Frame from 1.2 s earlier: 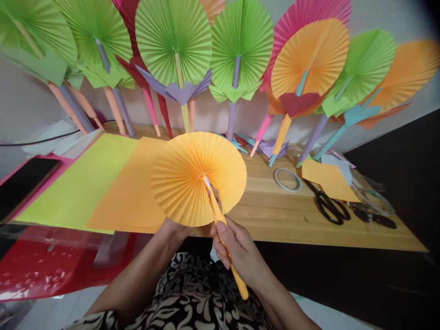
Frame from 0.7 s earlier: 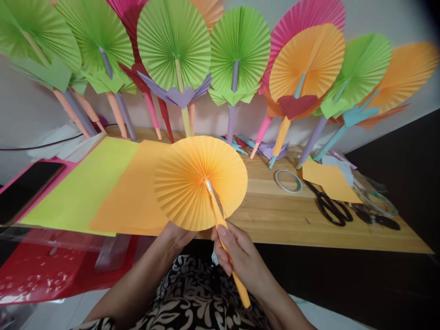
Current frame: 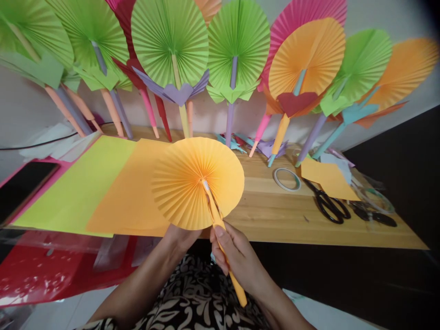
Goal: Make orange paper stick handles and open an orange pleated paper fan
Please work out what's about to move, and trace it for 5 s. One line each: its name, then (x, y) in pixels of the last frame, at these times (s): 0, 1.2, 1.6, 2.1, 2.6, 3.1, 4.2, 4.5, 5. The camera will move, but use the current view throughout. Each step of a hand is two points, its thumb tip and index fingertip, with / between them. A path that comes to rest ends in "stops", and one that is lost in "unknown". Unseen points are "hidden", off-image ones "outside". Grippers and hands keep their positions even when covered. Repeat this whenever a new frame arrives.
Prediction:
orange pleated paper fan with orange handle: (204, 191) (188, 152) (191, 146) (215, 162) (215, 166) (226, 169) (225, 200) (232, 183) (251, 173)
left hand: (204, 199)/(209, 202) (187, 150)/(189, 139) (194, 146)/(194, 136) (220, 166)/(221, 170) (218, 168)/(218, 161) (229, 170)/(230, 167) (212, 195)/(213, 196) (191, 190)/(197, 190) (196, 196)/(196, 200)
right hand: (216, 224)/(211, 243) (231, 218)/(229, 238) (254, 226)/(248, 245) (227, 198)/(226, 196) (226, 197)/(230, 206) (243, 200)/(242, 210) (251, 215)/(245, 208) (263, 208)/(253, 209) (271, 203)/(256, 209)

